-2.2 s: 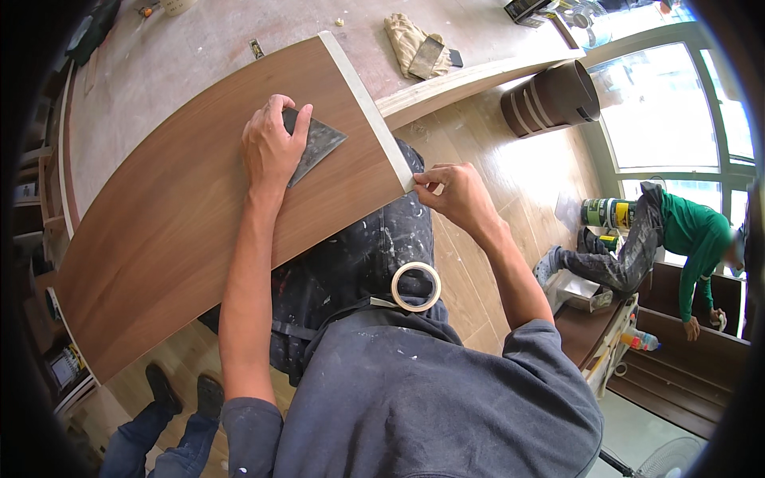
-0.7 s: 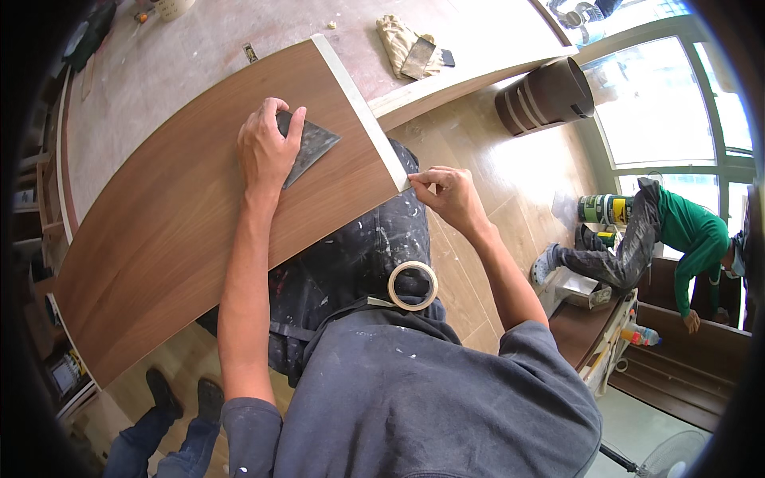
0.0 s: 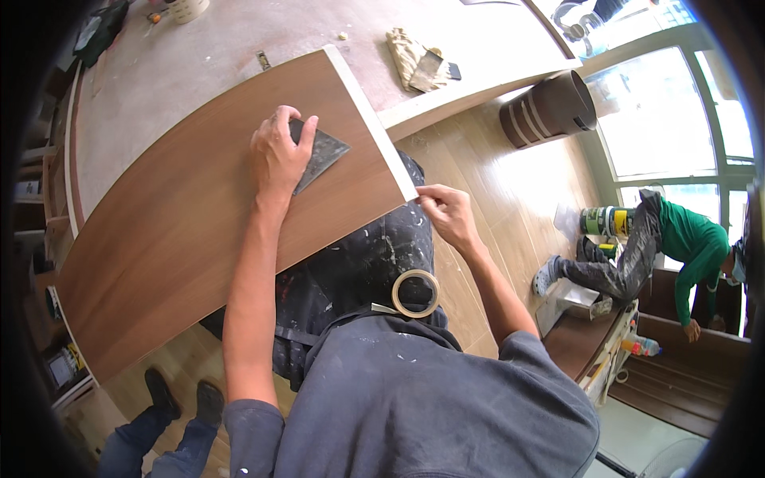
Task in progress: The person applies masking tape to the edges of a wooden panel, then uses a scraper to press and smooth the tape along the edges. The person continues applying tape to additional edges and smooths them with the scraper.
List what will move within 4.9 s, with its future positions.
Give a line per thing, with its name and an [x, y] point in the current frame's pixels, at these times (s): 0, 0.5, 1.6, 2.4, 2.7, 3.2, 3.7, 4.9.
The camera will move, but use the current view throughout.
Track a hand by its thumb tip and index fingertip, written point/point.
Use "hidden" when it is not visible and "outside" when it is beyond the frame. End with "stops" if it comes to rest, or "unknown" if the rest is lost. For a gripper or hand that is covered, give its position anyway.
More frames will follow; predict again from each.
dark flat scraper: [318, 153] [327, 93] [333, 71] [323, 69] stops
left hand: [313, 117]/[295, 116] [294, 82]/[323, 82] [322, 52]/[318, 56] stops
right hand: [429, 197]/[418, 189] [341, 157]/[350, 121] [347, 86]/[331, 67] [339, 81]/[326, 60] stops

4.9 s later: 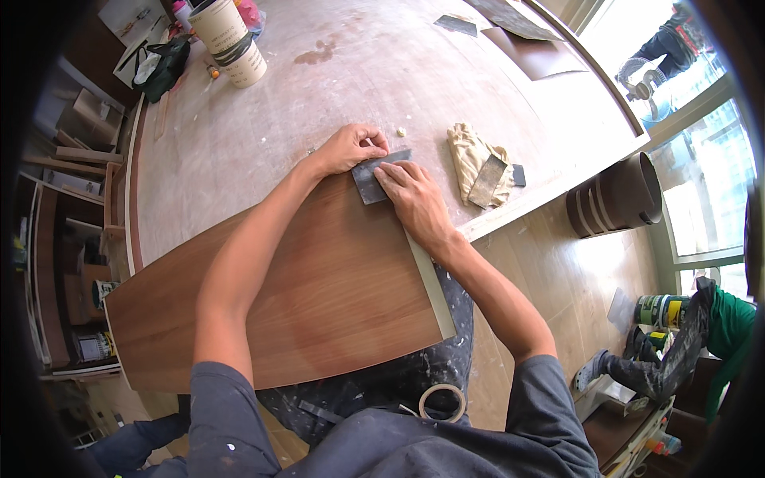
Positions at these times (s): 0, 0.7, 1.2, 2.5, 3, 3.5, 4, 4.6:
left hand: [385, 154]/[384, 153] [379, 150]/[370, 154] [378, 155]/[369, 157] [385, 150]/[368, 148] [378, 156]/[369, 152] [384, 146]/[366, 141] [381, 155]/[370, 153] [381, 154]/[371, 153]

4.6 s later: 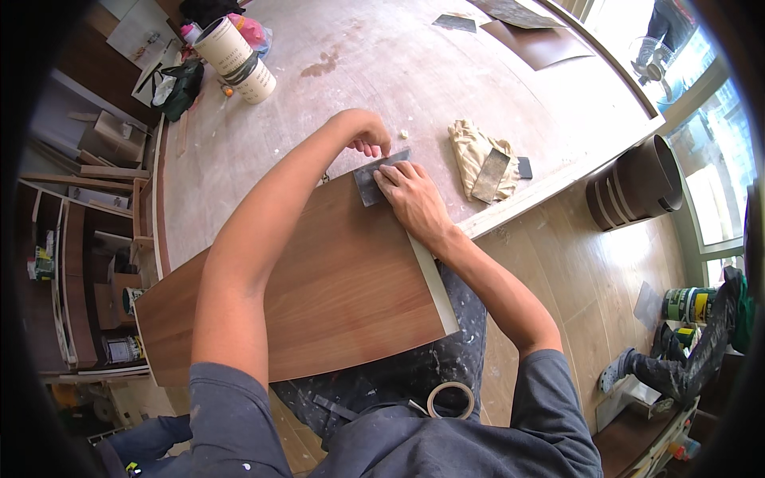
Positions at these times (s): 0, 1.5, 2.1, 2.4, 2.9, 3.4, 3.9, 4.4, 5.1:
brown wooden panel: [299, 289] [299, 289] [299, 289] [299, 289] [258, 298] [268, 309] [285, 308] [302, 312] [302, 312]
dark flat scraper: [380, 178] [451, 155] [489, 208] [454, 227] [458, 245] [446, 284] [438, 306] [406, 235] [399, 226]
small scrap of masking tape: hidden hidden hidden [213, 320] hidden hidden hidden [330, 229] [357, 180]
left hand: [385, 157]/[376, 157] [372, 137]/[369, 141] [215, 282]/[218, 280] [228, 333]/[217, 317] [237, 374]/[242, 368] [236, 371]/[232, 368] [222, 386]/[217, 390] [349, 257]/[329, 228] [377, 208]/[356, 176]
right hand: [391, 193]/[381, 172] [462, 167]/[452, 147] [500, 216]/[501, 204] [469, 230]/[462, 216] [468, 239]/[461, 229] [462, 281]/[456, 270] [458, 305]/[455, 293] [414, 260]/[394, 238] [408, 249]/[388, 225]

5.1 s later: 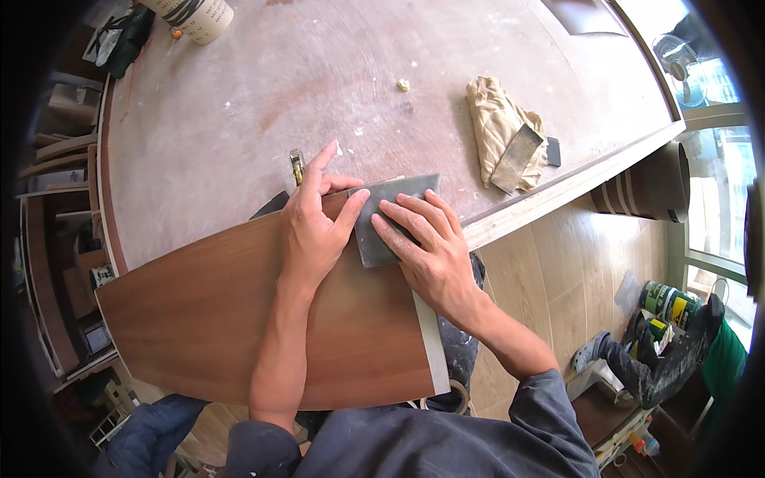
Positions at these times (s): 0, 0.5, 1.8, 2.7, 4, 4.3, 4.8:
brown wooden panel: [275, 311] [275, 311] [275, 311] [213, 313] [249, 324] [246, 360] [257, 355]
dark flat scraper: [394, 219] [392, 219] [404, 210] [464, 257] [382, 406] [389, 402] [503, 350]
small scrap of masking tape: [338, 151] [339, 148] hidden hidden hidden hidden [369, 250]
left hand: [365, 192]/[337, 145] [366, 193]/[336, 144] [387, 209]/[388, 165] [202, 366]/[207, 372] [175, 371]/[173, 375] [157, 374]/[140, 379] [370, 287]/[364, 244]
right hand: [405, 249]/[381, 220] [408, 249]/[381, 218] [429, 197]/[459, 156] [470, 241]/[449, 239] [399, 389]/[395, 395] [411, 383]/[403, 387] [506, 353]/[519, 336]

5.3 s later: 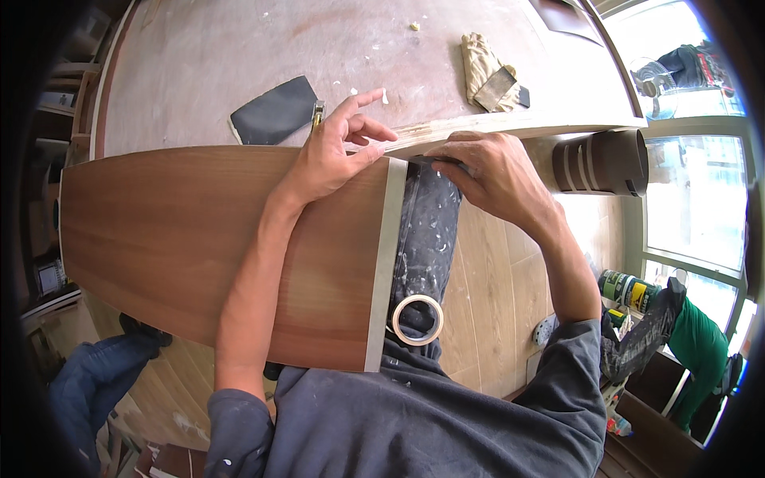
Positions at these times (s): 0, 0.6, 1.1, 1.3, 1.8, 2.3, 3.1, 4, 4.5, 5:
dark flat scraper: [440, 161] [419, 157] [419, 157] [420, 158] [422, 157] [425, 157] [442, 152] [417, 153] stops
small scrap of masking tape: [385, 97] [391, 104] [392, 106] [393, 106] [396, 110] [403, 117] [379, 89] [384, 114] stops
left hand: [383, 147]/[384, 93] [380, 153]/[390, 99] [383, 155]/[392, 100] [388, 157]/[393, 101] [376, 154]/[395, 104] [374, 160]/[404, 111] [365, 149]/[384, 93] [362, 163]/[383, 111] stops
right hand: [442, 168]/[435, 154] [436, 163]/[440, 159] [435, 161]/[443, 162] [436, 160]/[442, 160] [439, 157]/[437, 157] [447, 156]/[443, 157] [461, 157]/[460, 152] [430, 155]/[438, 152] stops

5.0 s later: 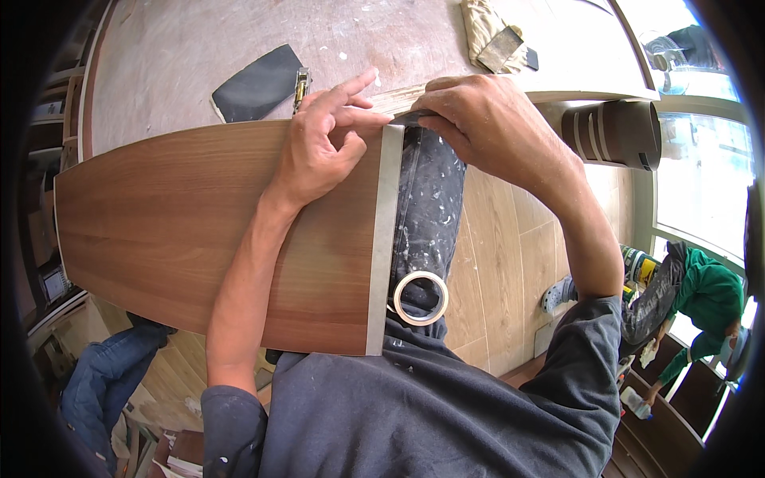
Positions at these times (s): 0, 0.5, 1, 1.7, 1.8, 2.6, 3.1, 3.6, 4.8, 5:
dark flat scraper: [417, 117] [423, 119] [434, 121] [506, 144] [504, 139] [471, 129] [424, 141] [425, 143] stops
small scrap of masking tape: [377, 79] [389, 86] [403, 85] [455, 59] [451, 58] [350, 29] [347, 49] stops
left hand: [354, 134]/[376, 75] [358, 138]/[391, 81] [364, 134]/[402, 80] [443, 118]/[448, 58] [439, 121]/[443, 56] [366, 62]/[350, 31] [361, 79]/[348, 44] stops
right hand: [430, 117]/[437, 118] [439, 115]/[446, 120] [454, 120]/[454, 116] [517, 155]/[512, 135] [513, 147]/[509, 126] [480, 144]/[472, 123] [448, 161]/[426, 136] [445, 166]/[424, 137] [440, 171]/[422, 142] [441, 169]/[424, 142]

